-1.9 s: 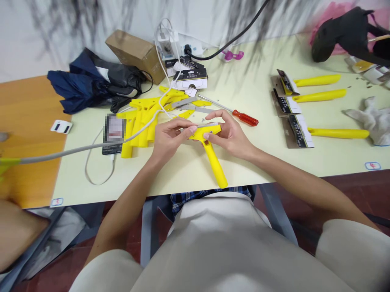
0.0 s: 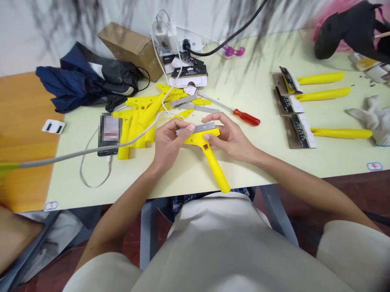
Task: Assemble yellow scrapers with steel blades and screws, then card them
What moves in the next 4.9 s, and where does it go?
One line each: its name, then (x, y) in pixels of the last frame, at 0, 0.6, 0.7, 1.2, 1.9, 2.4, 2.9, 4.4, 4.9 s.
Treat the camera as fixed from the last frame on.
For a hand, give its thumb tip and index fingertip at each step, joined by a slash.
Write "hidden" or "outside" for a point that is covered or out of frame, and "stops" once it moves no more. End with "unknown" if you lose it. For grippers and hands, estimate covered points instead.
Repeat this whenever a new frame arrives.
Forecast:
yellow scraper: (209, 152) (211, 152) (211, 152) (210, 150) (215, 145) (216, 145) (216, 152) (217, 149) (218, 151)
steel blade: (201, 127) (204, 125) (204, 124) (203, 125) (204, 120) (207, 120) (202, 131) (205, 126) (205, 126)
left hand: (194, 126)/(191, 129) (197, 132)/(195, 126) (197, 132)/(196, 125) (199, 136)/(197, 123) (198, 129)/(195, 119) (198, 129)/(199, 121) (201, 135)/(196, 136) (201, 137)/(202, 126) (202, 139)/(201, 126)
right hand: (203, 138)/(205, 124) (204, 133)/(204, 121) (205, 132)/(204, 120) (204, 135)/(204, 122) (202, 135)/(204, 128) (203, 133)/(205, 127) (199, 142)/(204, 139) (198, 142)/(207, 134) (198, 140)/(206, 134)

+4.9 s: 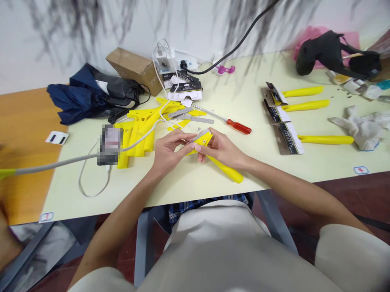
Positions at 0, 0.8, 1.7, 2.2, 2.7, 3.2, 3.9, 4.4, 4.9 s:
yellow scraper: (212, 157) (211, 158) (211, 156) (215, 151) (215, 130) (227, 130) (224, 134) (220, 139) (220, 143)
steel blade: (200, 135) (199, 136) (198, 136) (201, 128) (202, 104) (215, 104) (216, 109) (209, 118) (207, 119)
left hand: (197, 146)/(196, 135) (195, 140)/(195, 136) (196, 148)/(198, 134) (198, 139)/(198, 135) (200, 116)/(195, 115) (210, 116)/(205, 113) (189, 138)/(185, 140) (189, 131)/(187, 133) (194, 125)/(193, 124)
right hand: (193, 148)/(201, 142) (195, 149)/(200, 142) (197, 146)/(198, 134) (201, 140)/(201, 125) (200, 117)/(203, 115) (217, 113)/(211, 125) (216, 118)/(212, 129) (209, 124)/(208, 134) (207, 128)/(208, 140)

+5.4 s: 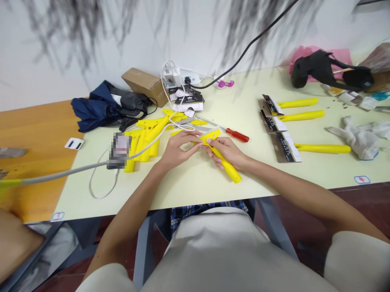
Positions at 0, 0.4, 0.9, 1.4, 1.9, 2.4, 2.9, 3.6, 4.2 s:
yellow scraper: (218, 152) (217, 152) (216, 155) (216, 157) (216, 155) (217, 155) (217, 153) (211, 137) (209, 138)
steel blade: (208, 132) (207, 132) (204, 137) (204, 139) (204, 138) (204, 138) (207, 131) (214, 105) (215, 104)
left hand: (200, 145)/(202, 143) (198, 147)/(201, 146) (202, 140)/(202, 135) (205, 144)/(204, 137) (203, 143)/(203, 136) (203, 141)/(205, 135) (205, 141)/(206, 132) (204, 115)/(203, 111) (219, 138)/(217, 112)
right hand: (205, 139)/(207, 150) (205, 140)/(205, 149) (203, 146)/(205, 156) (201, 146)/(205, 158) (202, 145)/(207, 157) (201, 143)/(205, 156) (203, 140)/(209, 154) (225, 106)/(207, 131) (211, 123)/(204, 121)

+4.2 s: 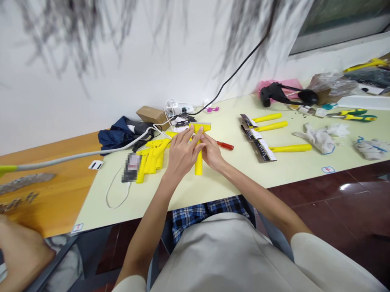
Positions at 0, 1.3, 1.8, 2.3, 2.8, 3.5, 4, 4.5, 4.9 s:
yellow scraper: (199, 146) (173, 146) (174, 147) (184, 153) (185, 156) (186, 157) (185, 154) (174, 149) (172, 148)
steel blade: (200, 123) (176, 129) (178, 129) (180, 133) (183, 136) (187, 137) (190, 137) (177, 131) (174, 130)
red-handled screwdriver: (219, 144) (219, 144) (219, 144) (219, 144) (219, 144) (219, 144) (219, 144) (213, 127) (207, 112)
left hand: (205, 145)/(203, 129) (177, 138)/(170, 137) (176, 141)/(171, 138) (187, 145)/(182, 143) (189, 146)/(185, 145) (192, 149)/(187, 147) (188, 146)/(182, 145) (176, 141)/(170, 139) (174, 141)/(168, 139)
right hand: (198, 135)/(194, 135) (203, 148)/(201, 146) (199, 145)/(197, 148) (187, 134)/(187, 140) (188, 138)/(188, 144) (189, 142)/(191, 142) (199, 139)/(206, 133) unknown

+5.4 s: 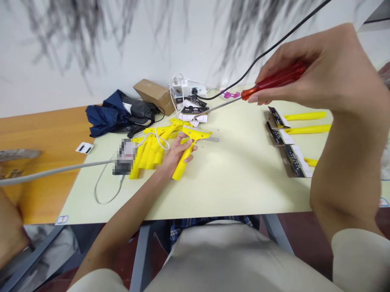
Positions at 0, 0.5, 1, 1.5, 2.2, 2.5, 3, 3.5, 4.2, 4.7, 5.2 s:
red-handled screwdriver: (246, 95) (233, 118) (242, 107) (241, 109) (233, 117) (213, 120) hidden (95, 55) (176, 51) hidden hidden
right hand: (248, 101)/(261, 89) (241, 117)/(248, 108) (247, 107)/(259, 92) (247, 110)/(259, 95) (243, 115)/(252, 104) (223, 124)/(232, 112) (205, 117)/(206, 108) (185, 109)/(179, 90) (201, 105)/(193, 92) (192, 108)/(187, 82) (193, 117)/(192, 94)

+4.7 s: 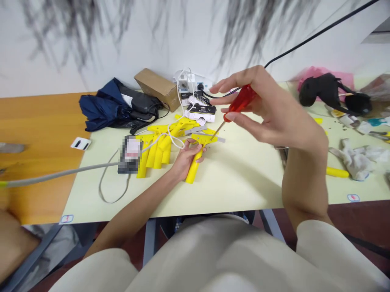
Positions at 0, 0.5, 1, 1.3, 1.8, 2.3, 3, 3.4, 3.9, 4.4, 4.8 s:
red-handled screwdriver: (229, 116) (232, 128) (232, 122) (238, 117) (234, 115) (230, 127) (233, 130) (236, 126) (230, 127) (225, 126) (224, 128)
right hand: (224, 125)/(221, 99) (224, 133)/(224, 110) (225, 130)/(224, 112) (228, 121)/(227, 110) (230, 123)/(222, 100) (229, 131)/(220, 108) (230, 138)/(231, 119) (238, 131)/(242, 112) (233, 129)/(237, 115) (228, 127)/(230, 114) (222, 132)/(229, 119)

